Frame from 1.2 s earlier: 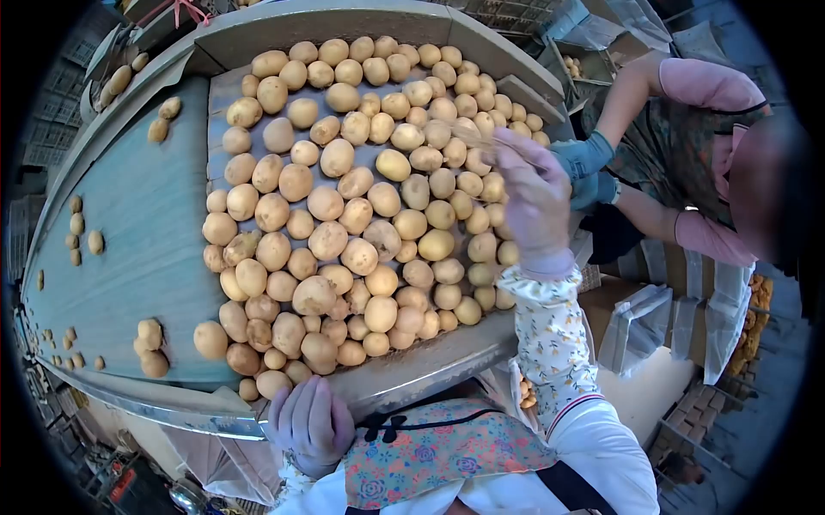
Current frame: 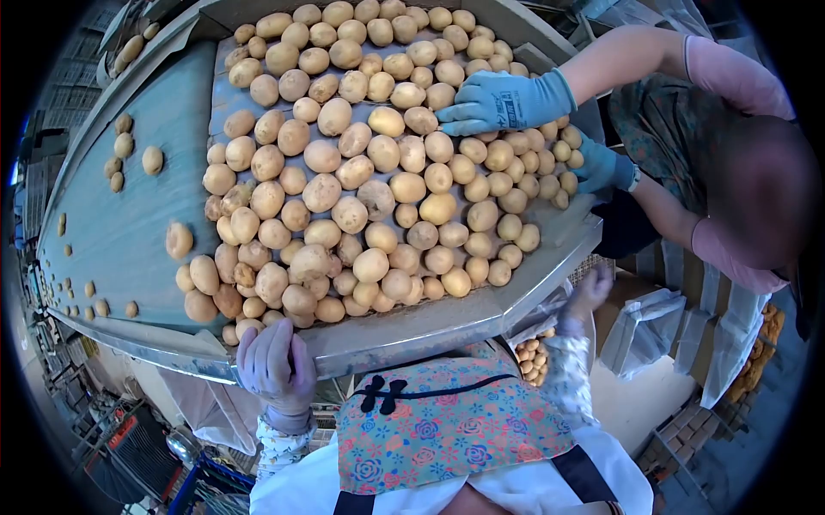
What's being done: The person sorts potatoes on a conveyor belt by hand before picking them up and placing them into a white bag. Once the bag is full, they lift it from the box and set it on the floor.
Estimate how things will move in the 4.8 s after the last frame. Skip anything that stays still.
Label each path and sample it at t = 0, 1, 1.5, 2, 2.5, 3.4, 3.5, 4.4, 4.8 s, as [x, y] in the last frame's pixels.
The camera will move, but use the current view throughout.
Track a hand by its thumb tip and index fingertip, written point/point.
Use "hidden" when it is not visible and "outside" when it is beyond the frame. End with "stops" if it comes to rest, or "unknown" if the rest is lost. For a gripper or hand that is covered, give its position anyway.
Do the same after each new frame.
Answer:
large blemished potato: [375, 198] [344, 227] hidden hidden hidden hidden hidden hidden hidden
yellowish potato: [385, 121] [385, 121] [385, 121] [380, 123] [525, 206] hidden hidden hidden hidden
oval tan potato: hidden hidden hidden hidden hidden hidden [199, 250] [172, 220] hidden
left hand: [292, 337]/[286, 323] [281, 340]/[273, 330] [281, 340]/[270, 325] [279, 339]/[268, 326] [276, 342]/[265, 331] [270, 347]/[258, 337] [268, 347]/[256, 337] [267, 349]/[255, 337] [268, 350]/[250, 335]
right hand: [582, 269]/[587, 263] [362, 236]/[328, 197] [387, 173]/[393, 125] [366, 129]/[370, 124] [520, 190]/[508, 190] [240, 38]/[229, 10] [263, 87]/[261, 56] [208, 208]/[195, 187] [289, 161]/[279, 105]

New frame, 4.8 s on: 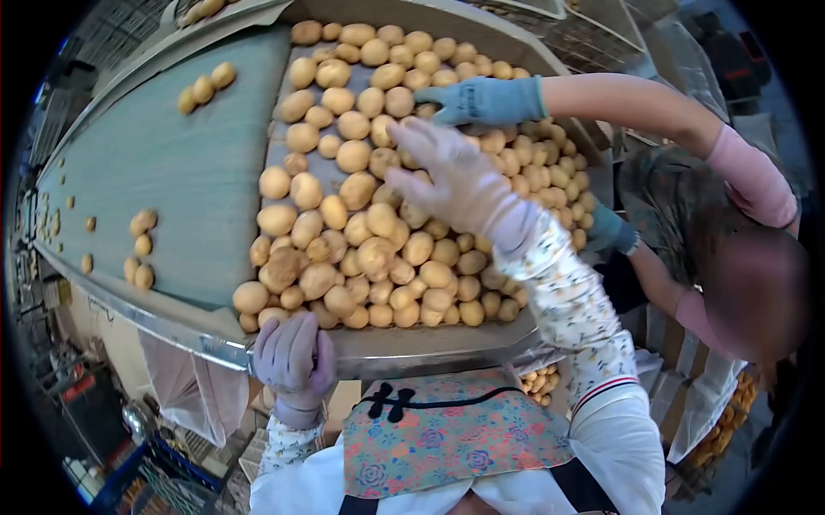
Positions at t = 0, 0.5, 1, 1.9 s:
right hand: [400, 173]/[403, 123] [415, 221]/[414, 184] [355, 270]/[343, 255] [426, 210]/[427, 182]

